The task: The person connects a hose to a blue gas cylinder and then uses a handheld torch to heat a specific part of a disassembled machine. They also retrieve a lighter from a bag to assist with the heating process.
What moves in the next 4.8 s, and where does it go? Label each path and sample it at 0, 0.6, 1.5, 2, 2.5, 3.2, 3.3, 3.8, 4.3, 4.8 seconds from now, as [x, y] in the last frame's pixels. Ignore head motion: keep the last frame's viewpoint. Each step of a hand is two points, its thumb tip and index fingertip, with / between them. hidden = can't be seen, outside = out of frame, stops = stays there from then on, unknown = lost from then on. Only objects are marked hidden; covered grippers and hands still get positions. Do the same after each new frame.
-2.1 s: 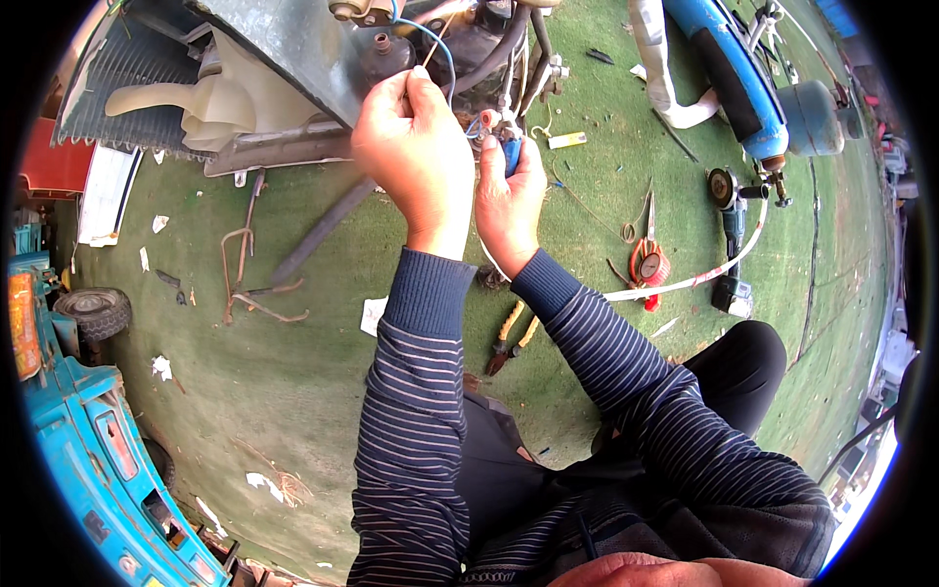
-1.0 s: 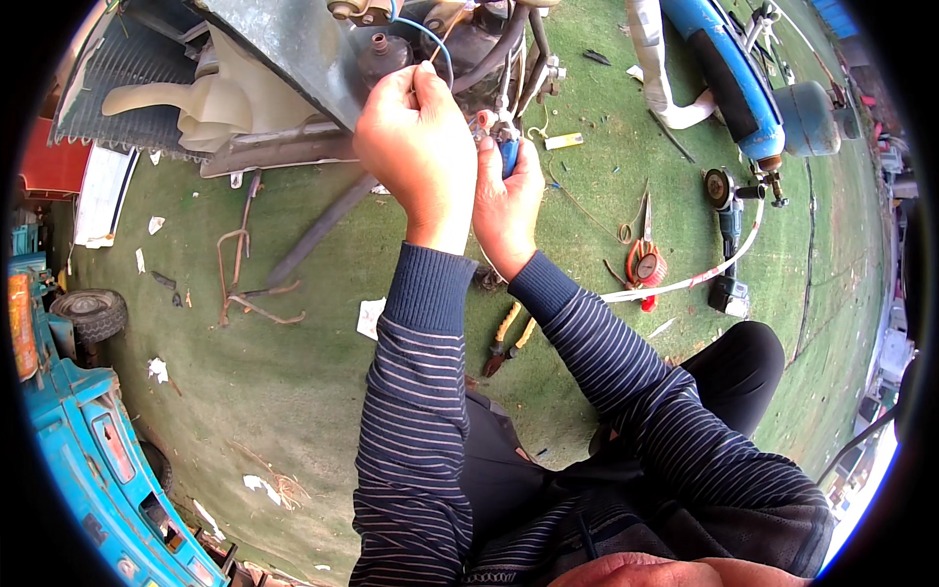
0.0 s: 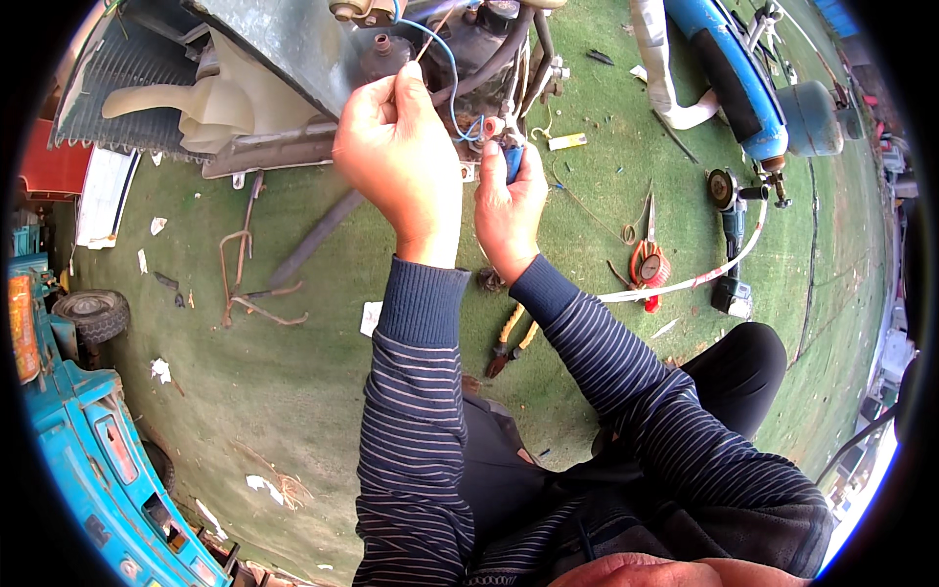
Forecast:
thin brazing rod: [430, 41] [411, 51] [434, 44] [437, 43] [438, 39] [443, 35] [443, 36] [434, 34] [449, 36] [446, 42]
left hand: [413, 68]/[412, 77] [395, 77]/[399, 84] [422, 65]/[420, 71] [424, 63]/[425, 69] [426, 60]/[427, 69] [431, 55]/[427, 62] [431, 55]/[425, 62] [422, 55]/[423, 61] [436, 58]/[436, 65] [432, 66]/[430, 70]
right hand: [487, 147]/[489, 137] [492, 144]/[493, 145] [489, 147]/[496, 147] [489, 147]/[496, 148] [493, 145]/[497, 144] [490, 142]/[501, 144] [490, 142]/[501, 144] [500, 146]/[505, 148] [500, 144]/[506, 143] [504, 158]/[512, 157]

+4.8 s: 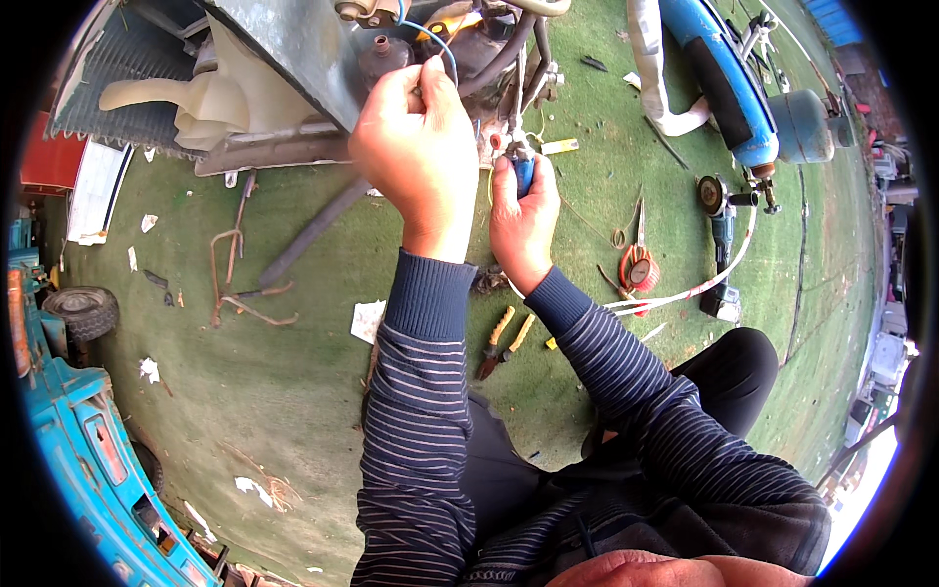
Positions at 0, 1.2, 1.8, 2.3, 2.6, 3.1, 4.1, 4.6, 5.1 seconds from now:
blue-handled gas torch with hoses: [519, 151] [828, 98] [654, 40] [597, 64] [586, 67] [577, 57] [587, 35] [591, 26] [585, 35]
thin brazing rod: [448, 44] outside outside outside outside outside outside outside [641, 76]
right hand: [499, 161]/[507, 160] [826, 103]/[814, 109] [658, 43]/[671, 71] [593, 62]/[618, 105] [591, 71]/[597, 106] [593, 65]/[596, 92] [609, 47]/[614, 75] [616, 39]/[620, 66] [609, 46]/[615, 74]

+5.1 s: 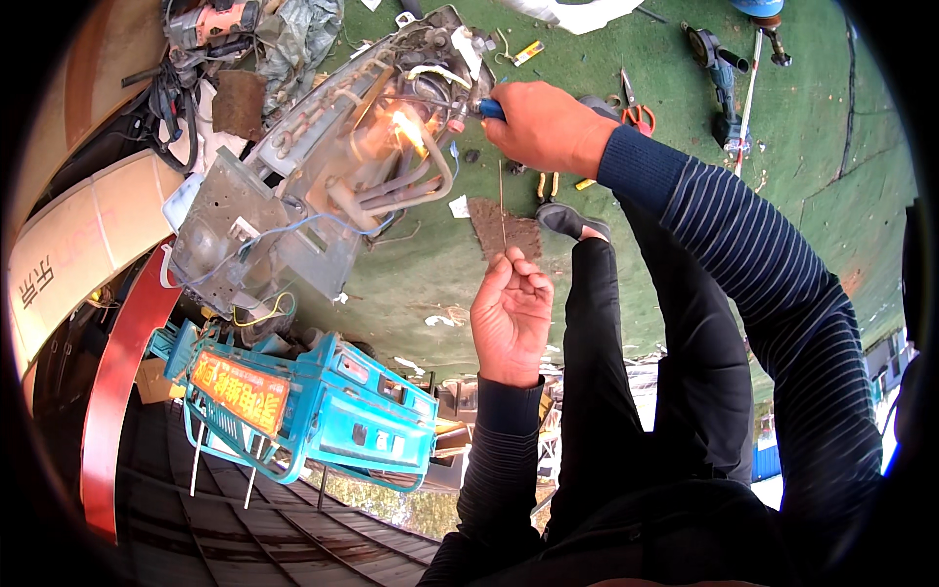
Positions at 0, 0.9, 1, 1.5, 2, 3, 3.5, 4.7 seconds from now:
blue-handled gas torch with hoses: [475, 107] [473, 91] [470, 93] [477, 95] [473, 93] [474, 92] [512, 103] [729, 311]
thin brazing rod: [502, 213] [487, 124] hidden hidden hidden hidden [514, 138] [537, 341]
left hand: [500, 264]/[498, 257] [481, 111]/[494, 99] [469, 109]/[484, 99] [463, 112]/[476, 105] [453, 113]/[456, 113] [446, 112]/[453, 116] [502, 151]/[510, 150] [549, 357]/[552, 355]
right hand: [494, 124]/[512, 120] [487, 110]/[504, 100] [483, 110]/[501, 99] [487, 114]/[509, 102] [484, 109]/[504, 99] [493, 109]/[507, 99] [525, 125]/[540, 121] [713, 313]/[712, 299]

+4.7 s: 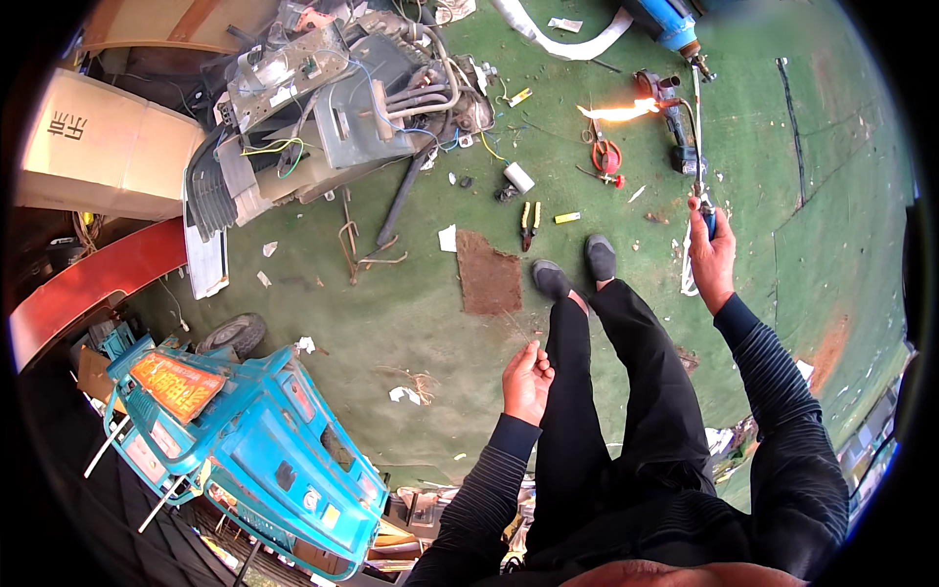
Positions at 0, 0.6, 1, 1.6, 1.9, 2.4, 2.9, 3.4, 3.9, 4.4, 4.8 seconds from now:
blue-handled gas torch with hoses: [706, 210] [692, 160] [669, 107] [655, 71] [648, 82] [639, 82] [623, 82] [614, 82] [604, 87] [594, 94] [592, 96]
thin brazing rod: [516, 326] [570, 230] [572, 179] [569, 194] [557, 190] [542, 189] [547, 187] [553, 182] [557, 177] stops
left hand: [531, 347]/[535, 346] [576, 253]/[582, 251] [572, 206]/[576, 204] [558, 219]/[561, 215] [546, 212]/[548, 211] [530, 207]/[532, 208] [535, 206]/[534, 207] [538, 202]/[537, 204] [538, 189]/[537, 193] stops
right hand: [691, 213]/[687, 210] [680, 155]/[678, 167] [657, 106]/[659, 118] [650, 70]/[646, 70] [646, 82]/[640, 82] [637, 82]/[632, 82] [618, 84]/[614, 84] [608, 86]/[606, 86] [601, 88]/[596, 88] [596, 96]/[587, 92] [592, 97]/[583, 93]

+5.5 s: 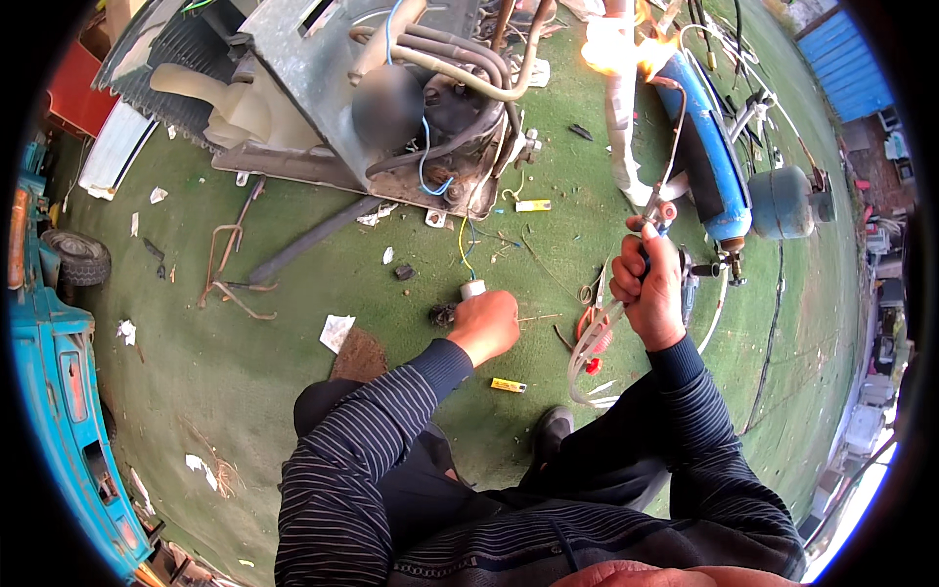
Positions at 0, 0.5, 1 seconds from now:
thin brazing rod: [537, 318] [550, 274] hidden
left hand: [511, 321]/[508, 324] [538, 275]/[534, 268] [635, 222]/[627, 198]
right hand: [651, 228]/[631, 224] [630, 231]/[614, 233] [617, 221]/[611, 218]

